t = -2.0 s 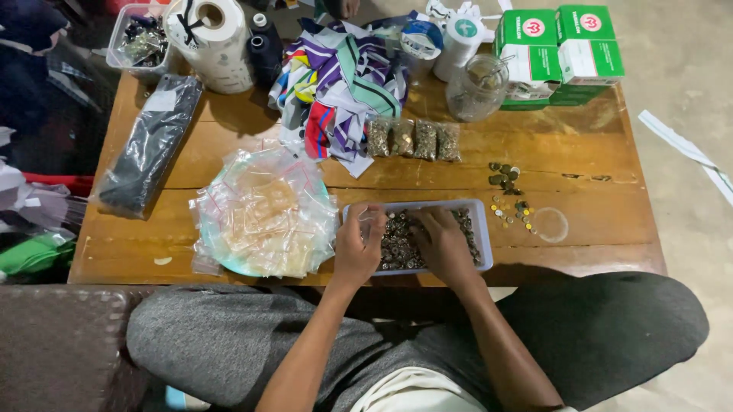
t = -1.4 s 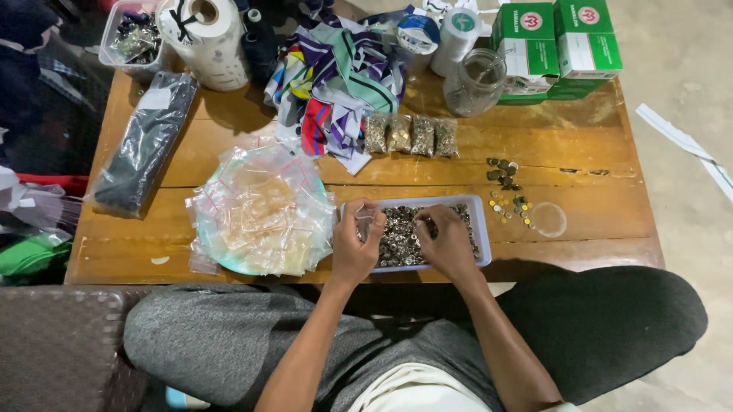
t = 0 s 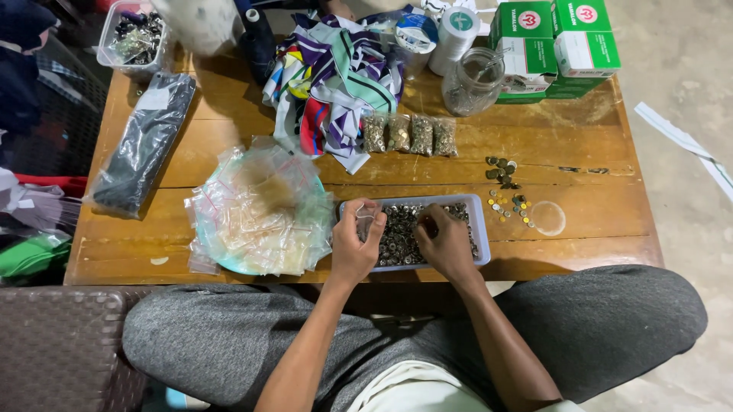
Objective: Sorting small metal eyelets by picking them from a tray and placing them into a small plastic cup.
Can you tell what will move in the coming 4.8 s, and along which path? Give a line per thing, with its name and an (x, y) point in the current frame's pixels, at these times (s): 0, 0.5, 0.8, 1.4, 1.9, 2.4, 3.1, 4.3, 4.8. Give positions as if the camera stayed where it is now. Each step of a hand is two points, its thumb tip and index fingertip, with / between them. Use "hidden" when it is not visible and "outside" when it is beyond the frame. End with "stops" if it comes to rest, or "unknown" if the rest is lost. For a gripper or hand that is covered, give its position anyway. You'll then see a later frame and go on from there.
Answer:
small clear plastic bag: (364, 221) (373, 223) (374, 223) (375, 223) (374, 223) (376, 223) (377, 223) (380, 224) (397, 232)
left hand: (384, 211)/(376, 206) (392, 218)/(384, 210) (398, 223)/(383, 213) (397, 220)/(385, 211) (395, 221)/(383, 210) (397, 223)/(384, 211) (399, 224)/(383, 213) (402, 225)/(387, 213) (404, 245)/(397, 218)
right hand: (417, 228)/(419, 224) (416, 225)/(417, 226) (404, 226)/(407, 218) (402, 230)/(396, 221) (425, 210)/(415, 203) (427, 223)/(415, 206) (425, 237)/(421, 231) (412, 233)/(406, 224) (415, 225)/(414, 216)

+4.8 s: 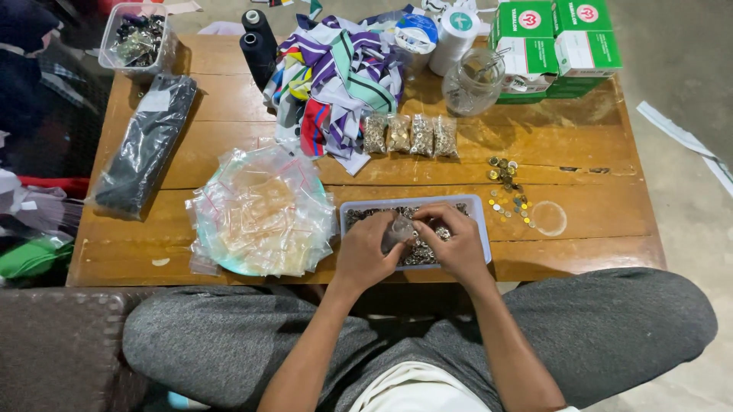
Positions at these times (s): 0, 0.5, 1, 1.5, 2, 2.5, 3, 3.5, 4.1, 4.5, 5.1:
small clear plastic bag: (397, 232) (375, 221) (365, 219) (371, 220) (376, 222) (380, 221) (377, 220) (377, 219) (383, 221) (398, 234) (405, 221)
left hand: (404, 245)/(397, 218) (392, 223)/(383, 209) (387, 217)/(375, 205) (390, 218)/(380, 207) (393, 219)/(384, 207) (398, 223)/(388, 210) (398, 223)/(387, 209) (397, 222)/(385, 210) (402, 230)/(390, 211) (408, 250)/(400, 218) (407, 249)/(400, 223)
right hand: (415, 225)/(414, 216) (417, 214)/(411, 207) (398, 231)/(395, 220) (423, 212)/(418, 203) (424, 214)/(423, 202) (423, 215)/(422, 207) (421, 218)/(420, 210) (414, 224)/(409, 212) (411, 228)/(408, 224) (418, 224)/(410, 221) (434, 216)/(429, 201)

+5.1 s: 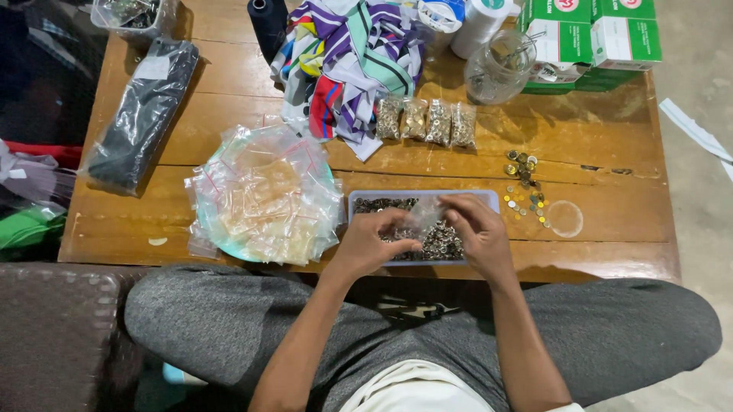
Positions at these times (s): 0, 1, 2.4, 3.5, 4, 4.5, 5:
small clear plastic bag: (419, 217) (378, 206) (388, 215) (373, 209) (370, 209) (379, 212) (380, 209)
left hand: (419, 248)/(413, 219) (397, 210)/(378, 206) (407, 219)/(399, 210) (383, 200)/(383, 190) (379, 201)/(379, 191) (387, 205)/(386, 195) (394, 208)/(393, 199)
right hand: (451, 214)/(446, 198) (440, 232)/(430, 220) (432, 220)/(428, 209) (410, 230)/(400, 218) (396, 208)/(401, 208) (405, 220)/(406, 218) (451, 219)/(455, 208)

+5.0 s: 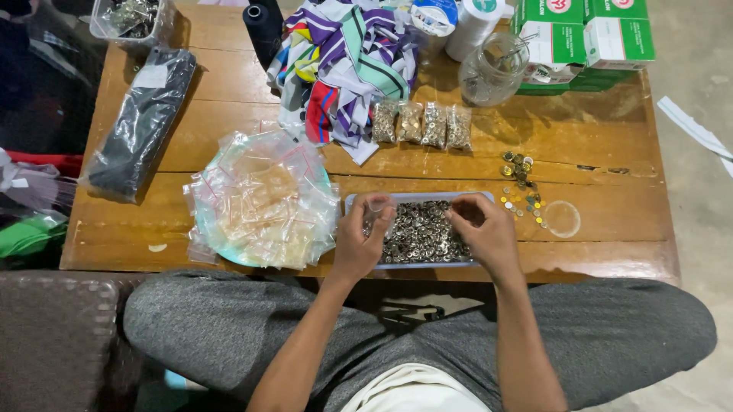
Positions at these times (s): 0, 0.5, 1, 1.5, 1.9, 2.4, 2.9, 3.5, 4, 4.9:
small clear plastic bag: (377, 213) (409, 230) (412, 227) (412, 223) (380, 209) (368, 213) (377, 217) (381, 217) (383, 218) (401, 227)
left hand: (391, 212)/(390, 203) (415, 238)/(414, 217) (420, 246)/(422, 214) (419, 240)/(414, 221) (400, 226)/(382, 199) (397, 213)/(377, 202) (405, 220)/(386, 204) (407, 226)/(389, 208) (410, 227)/(390, 208) (421, 245)/(405, 223)
right hand: (448, 221)/(452, 210) (425, 219)/(421, 215) (439, 221)/(432, 217) (438, 215)/(430, 207) (430, 218)/(421, 206) (406, 218)/(402, 211) (403, 220)/(406, 220) (400, 221)/(401, 212) (399, 222)/(404, 220) (432, 229)/(434, 218)

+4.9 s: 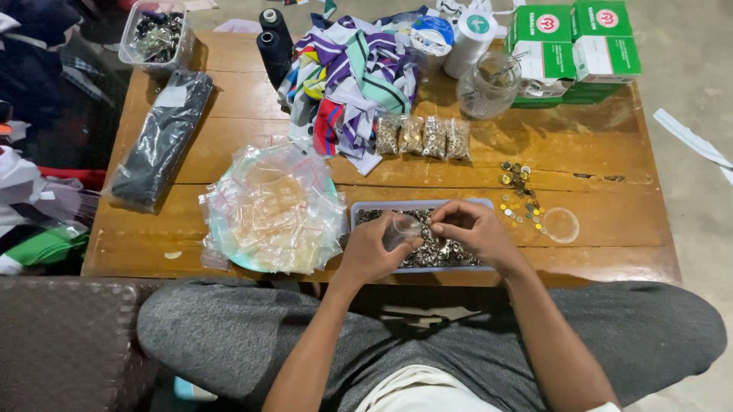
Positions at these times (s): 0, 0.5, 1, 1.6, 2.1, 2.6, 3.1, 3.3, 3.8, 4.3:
small clear plastic bag: (401, 230) (390, 221) (381, 221) stops
left hand: (420, 246)/(405, 226) (411, 230)/(398, 217) (403, 224)/(393, 215) (391, 215)/(385, 204) stops
right hand: (431, 232)/(433, 221) (427, 221)/(420, 214) (431, 247)/(428, 242) (399, 237)/(402, 229) (413, 234)/(415, 227) (417, 242)/(427, 242) (411, 233)/(400, 225) (414, 245)/(404, 236) (410, 246)/(403, 238) (417, 234)/(408, 217)

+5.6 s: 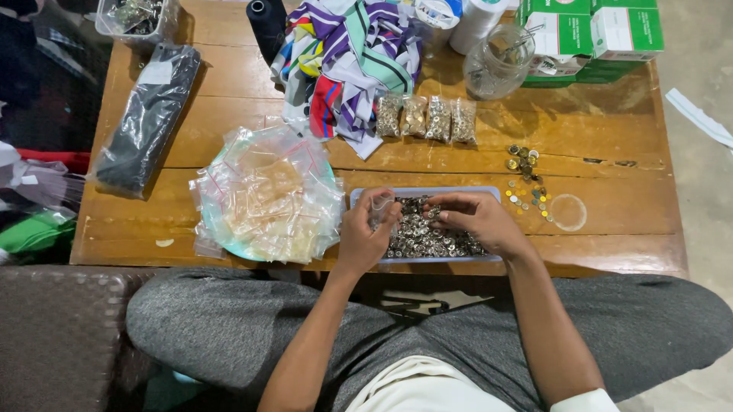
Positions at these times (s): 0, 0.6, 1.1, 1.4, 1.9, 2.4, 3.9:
small clear plastic bag: (380, 209) (381, 210) (381, 211) (386, 211) (411, 222) stops
left hand: (398, 207)/(394, 197) (400, 207)/(394, 199) (401, 208)/(395, 199) (406, 214)/(397, 202) (418, 229)/(414, 213) (419, 239)/(416, 218) (417, 243)/(419, 216)
right hand: (438, 219)/(430, 200) (446, 219)/(432, 202) (434, 234)/(428, 215) (438, 226)/(437, 212) (434, 213)/(429, 200) (438, 224)/(425, 211) (434, 218)/(433, 206)

